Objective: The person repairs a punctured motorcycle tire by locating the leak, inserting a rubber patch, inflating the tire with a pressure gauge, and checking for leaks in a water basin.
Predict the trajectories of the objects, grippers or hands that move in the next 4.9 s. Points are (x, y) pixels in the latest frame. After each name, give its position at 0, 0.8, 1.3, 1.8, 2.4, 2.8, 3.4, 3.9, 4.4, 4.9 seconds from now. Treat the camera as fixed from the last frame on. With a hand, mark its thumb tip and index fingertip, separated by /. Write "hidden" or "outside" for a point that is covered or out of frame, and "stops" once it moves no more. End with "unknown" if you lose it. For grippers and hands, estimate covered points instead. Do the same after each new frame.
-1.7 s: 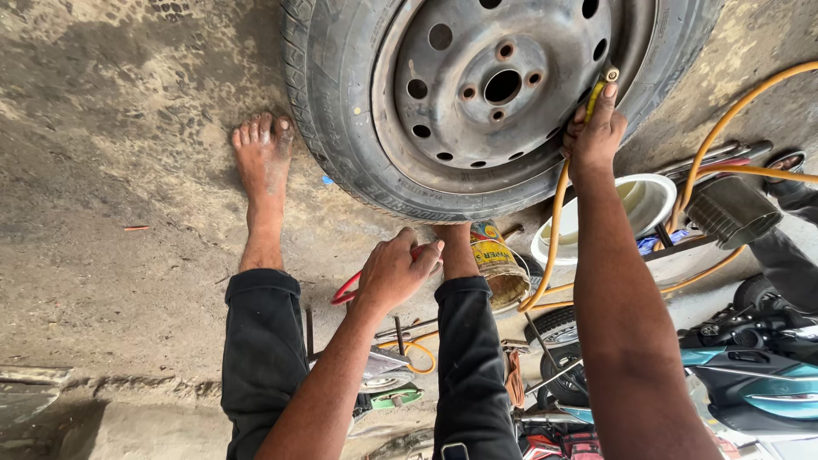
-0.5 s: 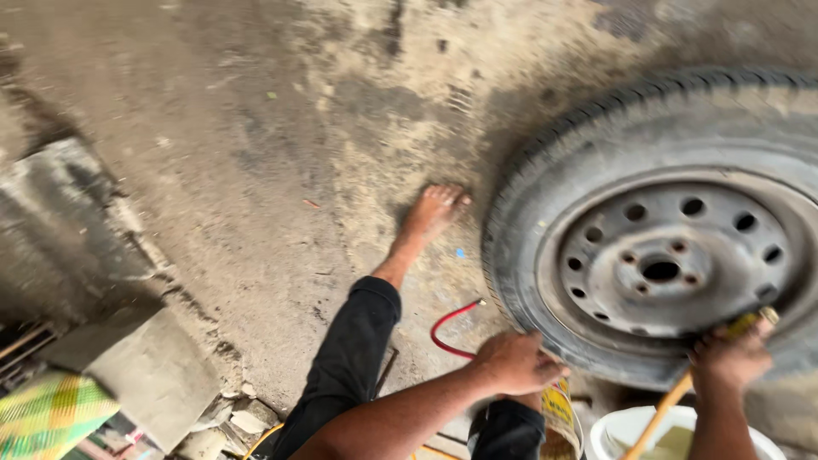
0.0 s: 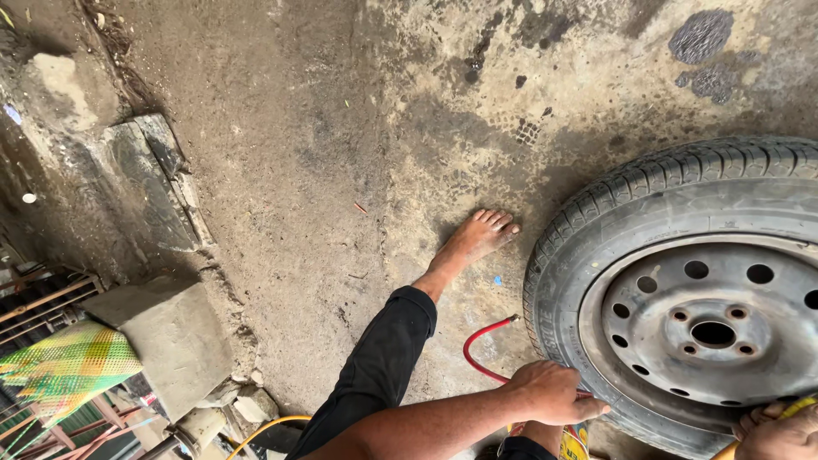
yellow air hose with brass chuck: (729, 450) outside outside outside outside outside outside (674, 453) outside outside
red pressure gauge with red hose: (469, 351) (467, 347) (491, 328) (493, 325) (497, 331) (497, 332) (495, 334) (456, 328) (458, 360) (458, 364)
left hand: (605, 411)/(561, 398) (601, 413)/(565, 406) (597, 399)/(566, 381) (594, 400)/(561, 380) (592, 401)/(559, 385) (588, 399)/(556, 382) (589, 401)/(555, 385) (570, 404)/(568, 393) (590, 435)/(551, 415) (595, 434)/(548, 425)
right hand: outside/(768, 395) (817, 412)/(758, 412) outside/(761, 410) outside/(770, 419) outside/(760, 418) outside/(756, 416) outside/(756, 419) (805, 403)/(745, 406) outside/(760, 434) outside/(773, 423)

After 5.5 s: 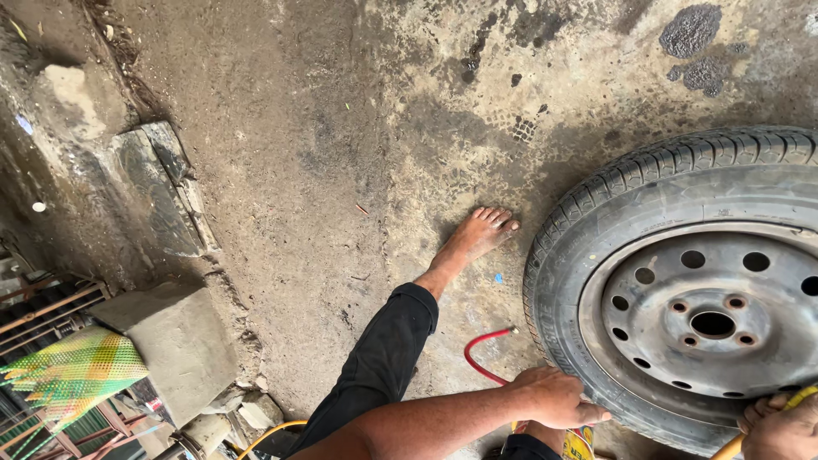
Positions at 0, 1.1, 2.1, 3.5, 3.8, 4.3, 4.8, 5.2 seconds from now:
yellow air hose with brass chuck: (730, 448) (656, 439) (631, 433) (707, 329) (562, 421) (512, 366) (494, 359) (494, 359)
red pressure gauge with red hose: (468, 354) (467, 313) (502, 315) (505, 321) (528, 312) (531, 367) (612, 389) (615, 379)
left hand: (608, 421)/(558, 416) (579, 387)/(554, 381) (594, 374)/(571, 360) (576, 362)/(546, 348) (576, 356)/(544, 340) (571, 356)/(539, 357) (658, 374)/(623, 370) (646, 379)/(637, 360)
right hand: outside/(774, 403) (797, 380)/(746, 389) (807, 404)/(743, 400) (789, 382)/(726, 379) (794, 355)/(732, 347) (708, 382)/(709, 379) (617, 411)/(603, 391) (610, 392)/(608, 380)

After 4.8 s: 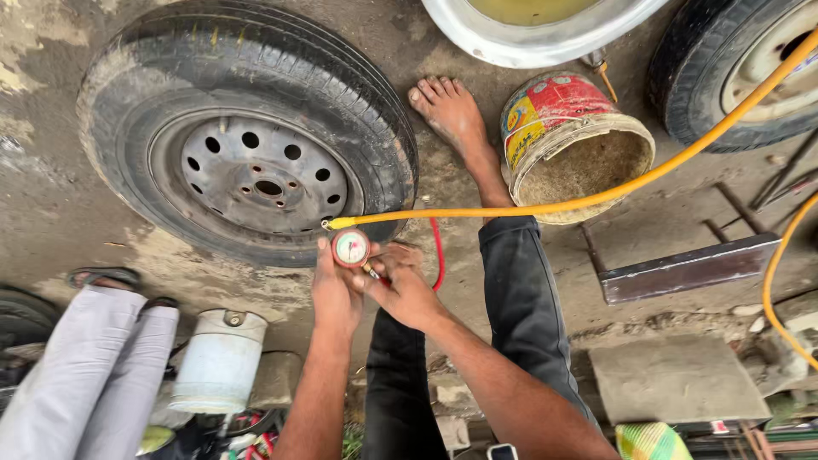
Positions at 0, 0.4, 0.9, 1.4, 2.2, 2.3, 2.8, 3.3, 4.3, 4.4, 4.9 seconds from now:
car tire on steel rim: (249, 141) (249, 141) (236, 144) (247, 152) (237, 145) (246, 152) (345, 191) (353, 224) (260, 227) (260, 221) (255, 188)
red pressure gauge with red hose: (362, 259) (370, 235) (380, 233) (389, 210) (395, 164) (395, 160) (571, 108) (406, 236) (536, 195) (549, 178) (584, 149)
left hand: (320, 240)/(355, 236) (351, 212)/(352, 211) (390, 100)/(365, 56) (281, 190)/(269, 183) (240, 183)/(234, 174) (246, 173)/(246, 175) (296, 259)/(299, 247) (212, 351)/(237, 302) (202, 368)/(161, 332) (199, 362)/(164, 322) (174, 310)/(137, 280)
right hand: (353, 281)/(365, 270) (364, 261)/(365, 253) (368, 258)/(371, 262) (372, 241)/(375, 251) (386, 205)/(399, 220) (392, 201)/(410, 222) (531, 127)/(505, 136) (384, 295)/(379, 294) (529, 246)/(538, 243) (538, 231)/(549, 225) (534, 230)/(542, 229)

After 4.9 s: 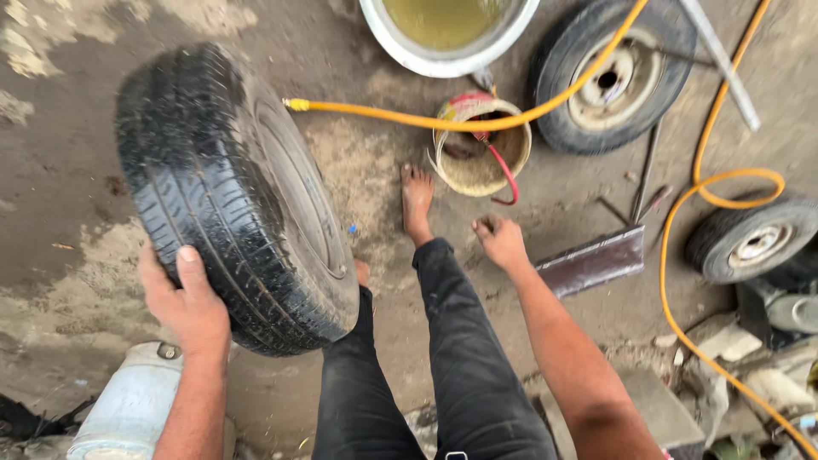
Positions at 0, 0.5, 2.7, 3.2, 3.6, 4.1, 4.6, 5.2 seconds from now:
car tire on steel rim: (236, 202) (233, 216) hidden hidden (267, 141) (228, 145) (239, 175) (260, 146)
red pressure gauge with red hose: (498, 160) (479, 165) (524, 141) stops
red-handled pliers: hidden hidden hidden hidden hidden outside (384, 137) (457, 105)
right hand: (473, 226)/(480, 227) (477, 195)/(484, 199) outside unknown

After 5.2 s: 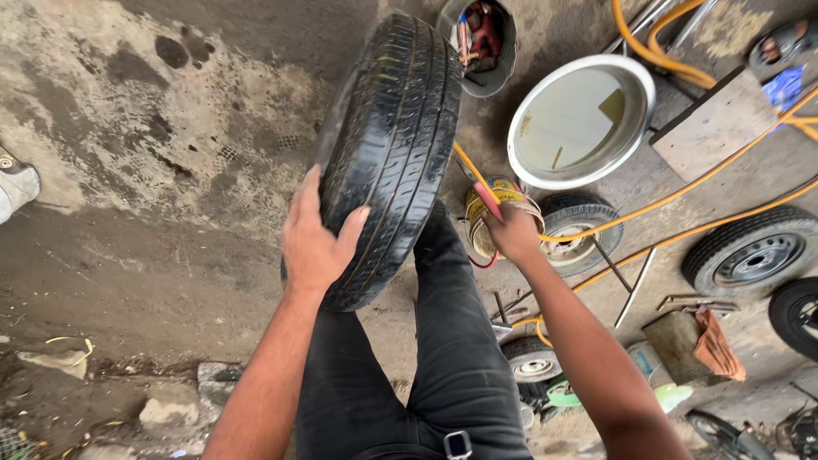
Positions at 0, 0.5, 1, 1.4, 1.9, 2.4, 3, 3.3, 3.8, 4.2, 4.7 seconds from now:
car tire on steel rim: (390, 160) (396, 132) (396, 122) (389, 156) (386, 173) (392, 162) (385, 164) (377, 169) (381, 179) stops
red-handled pliers: (483, 194) (498, 123) (512, 55) (512, 55) hidden hidden hidden hidden hidden hidden hidden
insertion tool with tan rubber plug: hidden hidden (483, 56) (470, 201) (413, 268) (440, 258) (441, 244) (422, 271) (418, 277) (440, 272) (434, 272)
left hand: (362, 207)/(311, 164) (366, 200)/(320, 164) (373, 194)/(327, 154) (378, 210)/(333, 171) (383, 229)/(350, 188) (426, 269)/(444, 241) (426, 259)/(443, 231) (425, 262)/(435, 235) (427, 260)/(440, 231) (419, 274)/(450, 232) (426, 266)/(444, 232)
right hand: (484, 212)/(495, 213) (471, 94)/(478, 78) (495, 58)/(487, 49) (456, 223)/(475, 239) (429, 297)/(431, 275) (444, 274)/(446, 263) (445, 262)/(449, 250) (421, 273)/(426, 269) (423, 272)/(429, 272) (447, 272)/(448, 261) (433, 261)/(437, 258)

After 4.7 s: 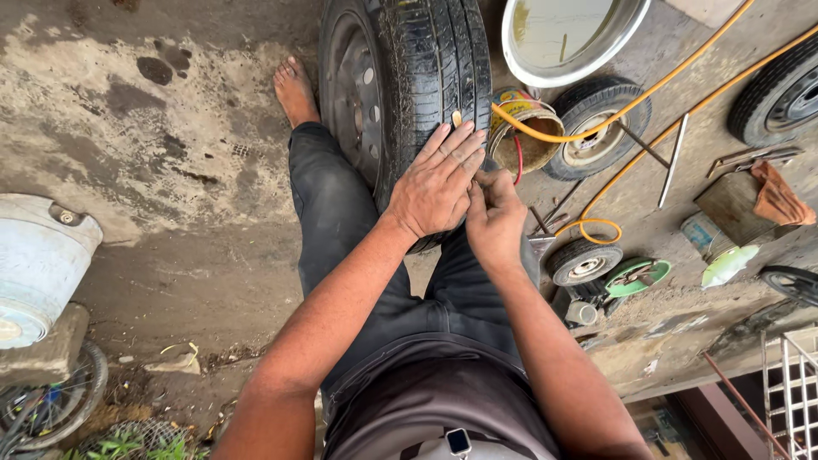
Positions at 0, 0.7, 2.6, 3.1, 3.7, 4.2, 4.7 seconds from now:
car tire on steel rim: (406, 109) (419, 100) (432, 16) (441, 12) (443, 102) (443, 102) (407, 105)
insertion tool with tan rubber plug: (476, 183) (492, 165) hidden hidden (486, 16) stops
red T-handle reamer: hidden hidden hidden outside (494, 186) (501, 205) (453, 194)
left hand: (465, 190)/(478, 149) (456, 160)/(463, 130) (435, 120)/(435, 98) (441, 111)/(445, 92) (473, 33)/(466, 18) (403, 152)/(376, 110) (442, 166)/(386, 102)
right hand: (472, 185)/(475, 180) (495, 190)/(500, 179) unknown

